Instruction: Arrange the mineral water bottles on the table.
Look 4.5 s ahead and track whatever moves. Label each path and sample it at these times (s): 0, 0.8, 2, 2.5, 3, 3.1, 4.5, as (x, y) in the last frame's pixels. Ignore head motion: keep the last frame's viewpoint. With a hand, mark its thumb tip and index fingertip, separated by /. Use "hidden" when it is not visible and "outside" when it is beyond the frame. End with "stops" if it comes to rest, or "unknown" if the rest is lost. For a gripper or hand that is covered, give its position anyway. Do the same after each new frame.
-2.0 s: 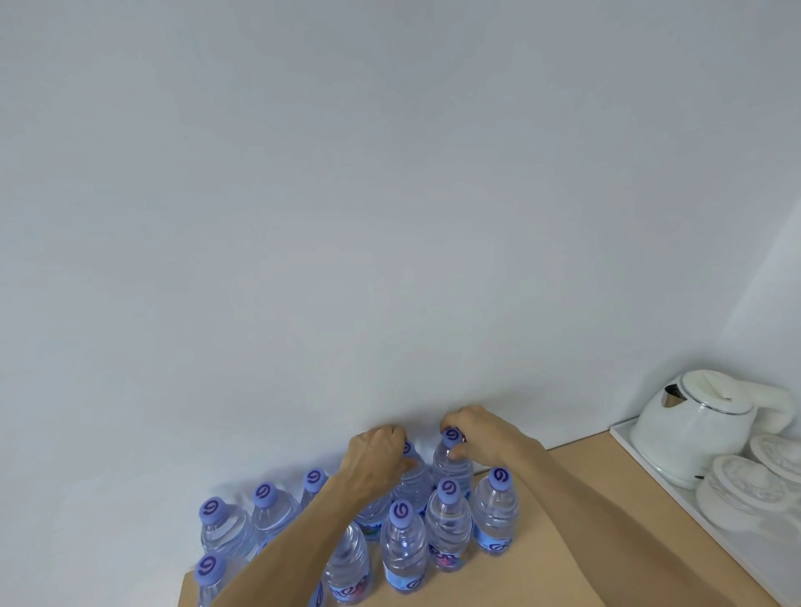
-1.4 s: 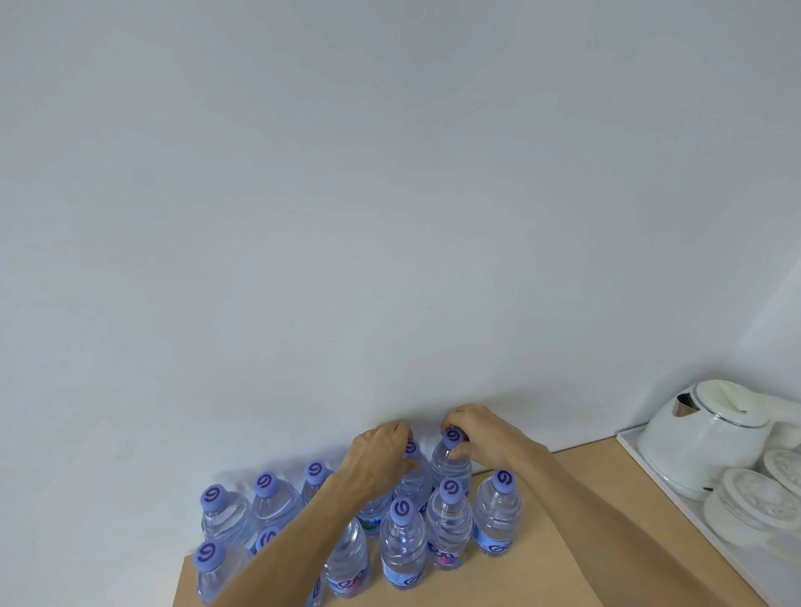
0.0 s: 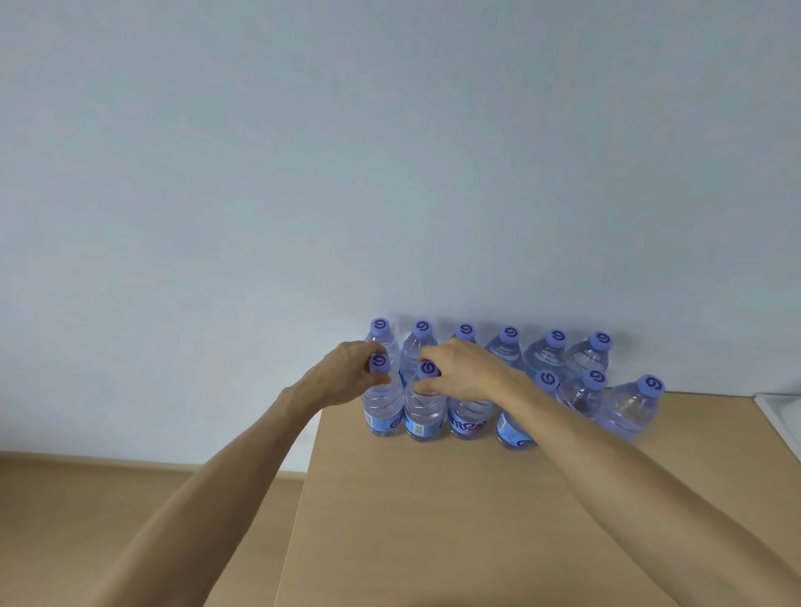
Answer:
clear water bottle with blue cap: (425, 404) (408, 407) (425, 405) (422, 406) (415, 403) (416, 405) (426, 405)
left hand: (383, 378)/(368, 372) (373, 374)/(372, 364) (390, 379)/(383, 360) (384, 383)/(374, 359) (373, 376)/(373, 366) stops
right hand: (416, 384)/(433, 372) (422, 378)/(409, 369) (421, 385)/(432, 364) (418, 386)/(429, 365) (417, 378)/(438, 364) (416, 381)/(436, 366) (428, 385)/(448, 371)

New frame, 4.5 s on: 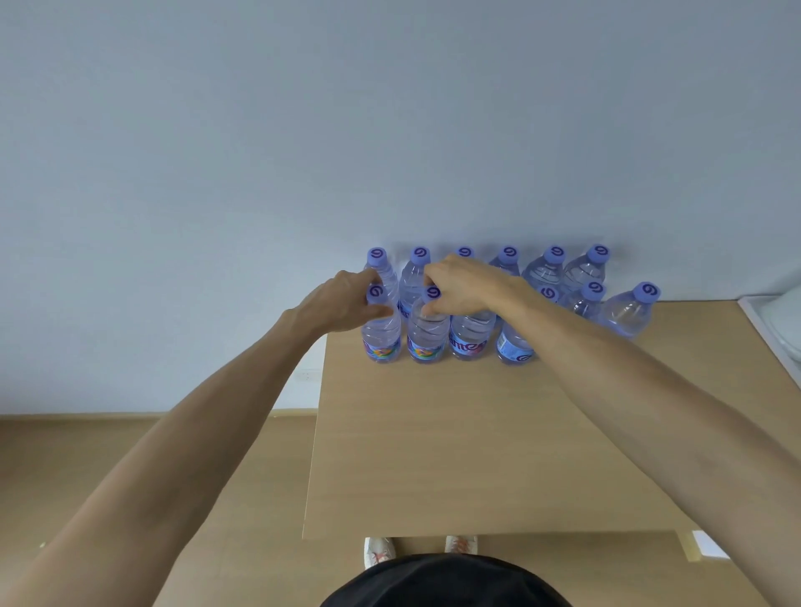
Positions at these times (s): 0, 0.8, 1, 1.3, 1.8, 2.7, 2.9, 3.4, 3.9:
clear water bottle with blue cap: (472, 330) (472, 330) (472, 330) (479, 328) (488, 330) (489, 331) (494, 330) (498, 328) (501, 330)
clear water bottle with blue cap: (519, 337) (519, 337) (519, 337) (530, 333) (533, 328) (525, 326) stops
left hand: (387, 309)/(371, 295) (401, 287)/(397, 270) (447, 290)/(448, 270) (489, 298)/(482, 281) (487, 293)/(474, 283) (487, 302)/(468, 292) (487, 296)/(477, 287) stops
right hand: (430, 308)/(449, 293) (444, 295)/(450, 275) (496, 289)/(500, 270) (535, 315)/(535, 296) (533, 303)/(548, 295) (524, 302)/(530, 282) (525, 303)/(538, 290) (532, 301)/(519, 291) (524, 298)/(541, 291)

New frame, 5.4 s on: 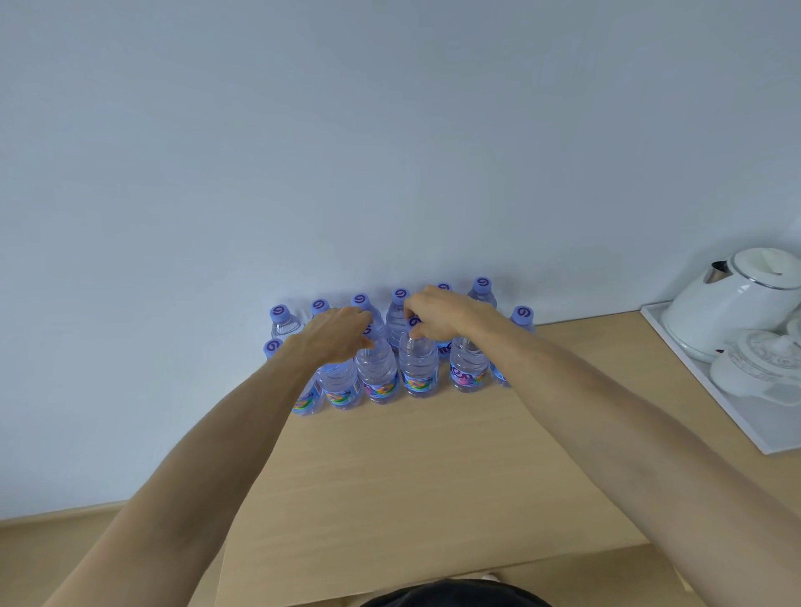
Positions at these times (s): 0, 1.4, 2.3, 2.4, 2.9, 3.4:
clear water bottle with blue cap: (377, 367) (426, 349) stops
left hand: (370, 336)/(358, 330) (482, 325)/(463, 318) (467, 324)/(455, 316) stops
right hand: (414, 333)/(423, 327) (508, 327)/(518, 316) (500, 324)/(493, 314) (501, 325)/(494, 314) (502, 319)/(527, 310) (497, 323)/(523, 315)

